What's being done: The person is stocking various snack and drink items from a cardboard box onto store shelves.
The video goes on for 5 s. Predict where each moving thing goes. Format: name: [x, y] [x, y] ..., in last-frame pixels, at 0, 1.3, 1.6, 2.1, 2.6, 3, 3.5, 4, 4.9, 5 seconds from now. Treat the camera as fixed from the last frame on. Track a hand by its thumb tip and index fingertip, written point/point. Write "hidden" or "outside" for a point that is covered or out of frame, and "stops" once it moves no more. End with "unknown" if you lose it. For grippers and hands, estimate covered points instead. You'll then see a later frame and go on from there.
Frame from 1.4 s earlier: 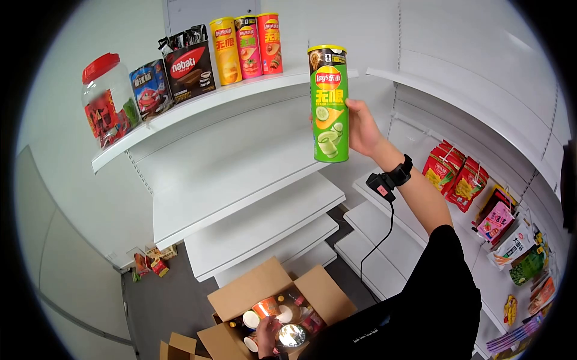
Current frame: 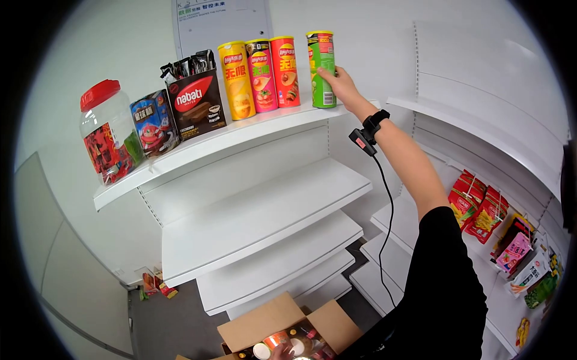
green Lay's chip can: [322, 70] [309, 69] [311, 85] stops
left hand: [278, 344]/[283, 342] [277, 347]/[281, 344] [279, 353]/[282, 350] outside outside outside outside outside [274, 337]/[275, 344] [277, 340]/[278, 346]
right hand: [319, 70]/[323, 70] [307, 97]/[315, 91] [309, 106]/[311, 100] [313, 140]/[316, 121] [318, 215]/[318, 203] [324, 293]/[323, 291] [335, 327]/[332, 332] [350, 332]/[345, 340] [360, 325]/[357, 333] [359, 325]/[357, 333]

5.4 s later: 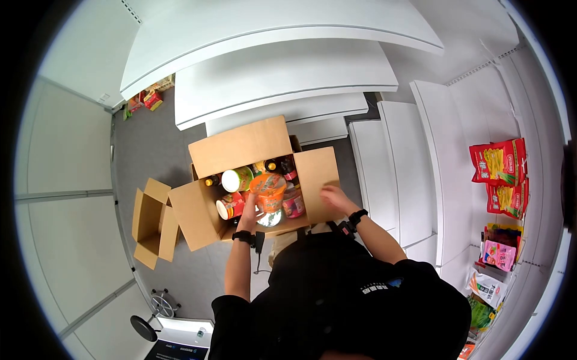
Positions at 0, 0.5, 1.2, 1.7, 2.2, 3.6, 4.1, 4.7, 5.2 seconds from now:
orange instant noodle cup: [269, 192] [278, 182] [298, 178] [325, 175] [403, 150] hidden hidden hidden hidden
left hand: [254, 191]/[260, 195] [256, 186]/[266, 183] [270, 174]/[285, 169] [299, 167]/[315, 168] [301, 164]/[313, 161] [296, 151]/[306, 146] [303, 141]/[311, 136] [308, 129]/[315, 125] [314, 132]/[319, 127]
right hand: [320, 193]/[318, 191] [293, 198]/[297, 172] [318, 200]/[325, 172] [342, 202]/[353, 176] [420, 178]/[434, 155] unknown

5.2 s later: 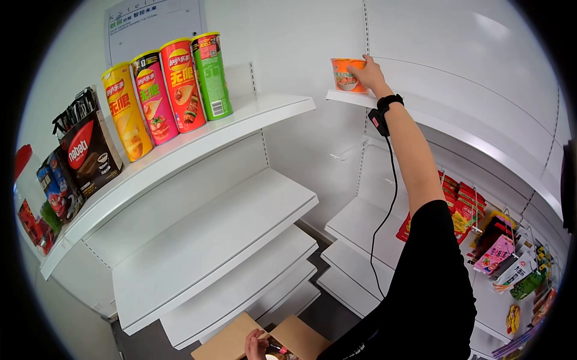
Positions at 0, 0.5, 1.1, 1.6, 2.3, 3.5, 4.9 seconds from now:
left hand: [252, 339]/[258, 331] [252, 350]/[257, 342] outside outside outside outside outside
right hand: [347, 68]/[364, 57] [348, 69]/[371, 61] [353, 112]/[374, 100] [321, 258]/[331, 236] [313, 345]/[314, 349] [319, 347]/[318, 356] [298, 351]/[297, 351]

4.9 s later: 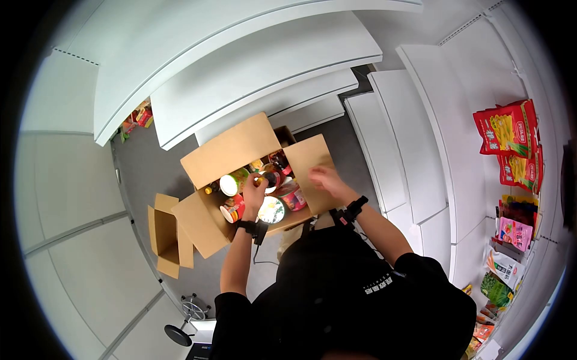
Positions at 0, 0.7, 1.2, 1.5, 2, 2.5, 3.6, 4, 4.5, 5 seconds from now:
small cola bottle with yellow cap: [266, 180] [252, 198] [248, 193] [246, 195] [240, 192] [244, 195] [106, 49] hidden hidden hidden
left hand: [266, 180]/[261, 176] [231, 193]/[235, 195] [253, 215]/[250, 193] [259, 217]/[253, 196] [258, 211]/[237, 192] [260, 220]/[235, 201] [229, 224]/[213, 208] [226, 221]/[207, 206] [217, 230]/[201, 218] [216, 228]/[203, 218]
right hand: [311, 174]/[308, 172] [262, 209]/[261, 182] [255, 202]/[248, 185] [255, 201]/[246, 188] [243, 216]/[245, 174] [248, 214]/[256, 175] [206, 164]/outside unknown

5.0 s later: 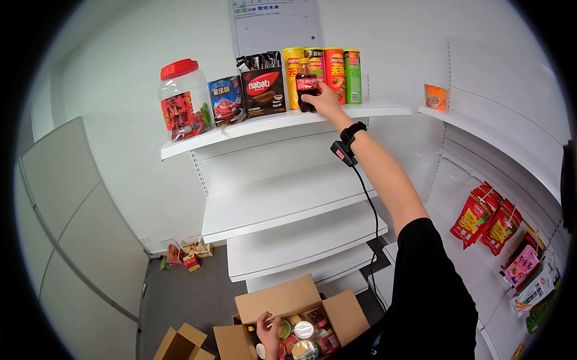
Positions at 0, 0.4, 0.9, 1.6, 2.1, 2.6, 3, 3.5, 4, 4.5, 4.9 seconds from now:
left hand: [278, 320]/[268, 313] [282, 318]/[273, 312] [278, 324]/[270, 318] [285, 324]/[281, 321] [289, 341]/[288, 341] [297, 353]/[294, 357] [296, 358]/[292, 359] [315, 319]/[306, 317] [323, 315]/[313, 314] [328, 319]/[313, 313] [313, 323]/[302, 328]
right hand: [303, 97]/[312, 84] [301, 98]/[311, 87] [310, 96]/[322, 91] [335, 266]/[336, 267] [345, 318]/[349, 326] [340, 317]/[341, 323] [324, 326]/[325, 332] [353, 311]/[350, 317] [384, 290]/[377, 295] [376, 293]/[372, 299] [360, 298]/[354, 303]

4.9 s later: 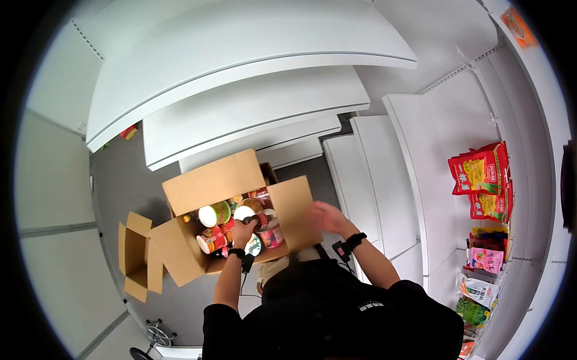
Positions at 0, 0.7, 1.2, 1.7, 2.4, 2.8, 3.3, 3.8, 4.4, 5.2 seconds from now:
small cola bottle with yellow cap: [253, 221] [230, 228] [242, 220] [237, 232] [254, 229] [267, 221] [313, 212] [460, 176] [555, 132] hidden
left hand: [255, 221]/[243, 223] [215, 239]/[223, 237] [229, 236]/[237, 229] [211, 238]/[242, 243] [228, 241]/[248, 228] [253, 240]/[260, 223] [274, 229]/[277, 205] [277, 214]/[279, 195] [276, 202]/[278, 185] [260, 199]/[261, 184]
right hand: [318, 202]/[309, 205] [259, 219]/[251, 215] [253, 230]/[251, 206] [257, 236]/[250, 205] [263, 240]/[265, 205] [275, 236]/[284, 199] [317, 226]/[336, 188] [456, 192]/[484, 157] unknown

